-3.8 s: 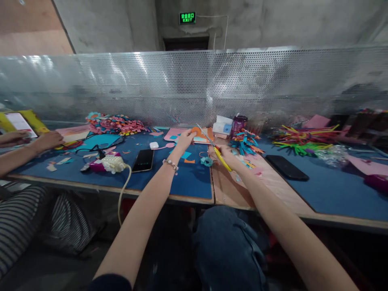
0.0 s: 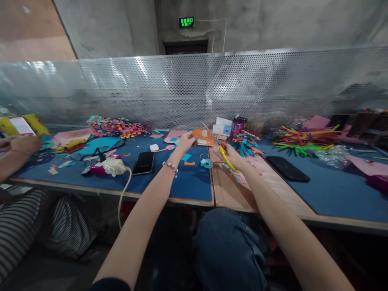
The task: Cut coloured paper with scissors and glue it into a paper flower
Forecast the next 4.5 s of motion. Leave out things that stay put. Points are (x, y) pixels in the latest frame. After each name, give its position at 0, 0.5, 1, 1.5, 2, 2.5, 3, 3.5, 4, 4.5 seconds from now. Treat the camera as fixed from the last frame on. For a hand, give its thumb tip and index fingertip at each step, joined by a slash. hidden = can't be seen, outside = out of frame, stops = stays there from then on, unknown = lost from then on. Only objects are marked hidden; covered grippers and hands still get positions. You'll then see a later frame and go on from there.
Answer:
right hand: (214, 152)/(220, 151) (216, 148)/(221, 155) (216, 150)/(222, 151) (216, 149)/(221, 150) (213, 151)/(218, 151) (212, 152)/(216, 151) (212, 151)/(218, 151) (211, 149)/(215, 153) (211, 148)/(214, 158) (210, 149)/(213, 158)

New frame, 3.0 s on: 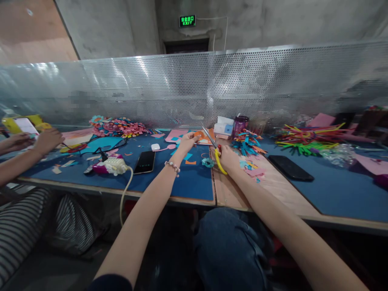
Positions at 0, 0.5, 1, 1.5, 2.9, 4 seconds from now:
left hand: (201, 136)/(200, 138) (202, 134)/(202, 135) (199, 130)/(198, 132) (200, 131)/(201, 130) (199, 128)/(197, 128) (199, 128)/(196, 131)
right hand: (214, 150)/(220, 150) (213, 148)/(216, 152) (212, 147)/(215, 157) (211, 148)/(215, 157) (210, 149)/(212, 156) (210, 149)/(216, 158)

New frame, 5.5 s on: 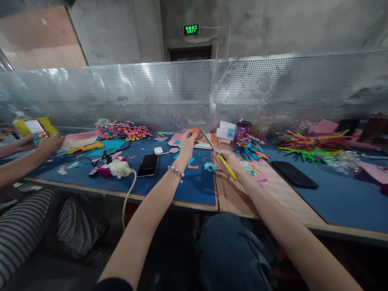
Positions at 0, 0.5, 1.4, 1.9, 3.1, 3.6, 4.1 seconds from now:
small orange paper piece: (195, 133) (196, 133) (200, 134) (200, 136) stops
right hand: (213, 156)/(220, 164) (216, 154)/(222, 155) (217, 151)/(222, 162) unknown

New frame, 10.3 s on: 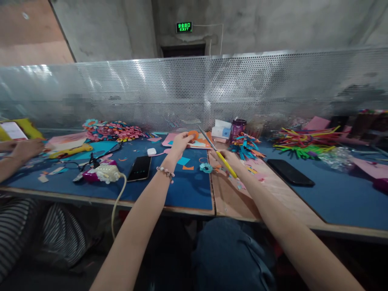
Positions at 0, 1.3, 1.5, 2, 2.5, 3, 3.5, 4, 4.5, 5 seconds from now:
small orange paper piece: (193, 134) (193, 134) (193, 135) (194, 134) (194, 135) (193, 136) (192, 135) (190, 134) (190, 134) (173, 126)
left hand: (195, 136)/(195, 136) (195, 135)/(194, 137) (196, 135)/(194, 138) (196, 136)/(196, 138) (196, 137)/(194, 139) (195, 137)/(193, 138) (196, 137)/(192, 138) (194, 136)/(193, 137) (194, 135)/(194, 136) (176, 127)/(176, 128)
right hand: (211, 153)/(218, 161) (208, 155)/(212, 162) (208, 155)/(213, 163) (210, 156)/(214, 163) (210, 156)/(215, 164) (211, 156)/(218, 167) (211, 157)/(218, 167) (211, 158)/(219, 168) (211, 157)/(220, 168) (211, 152)/(215, 157)

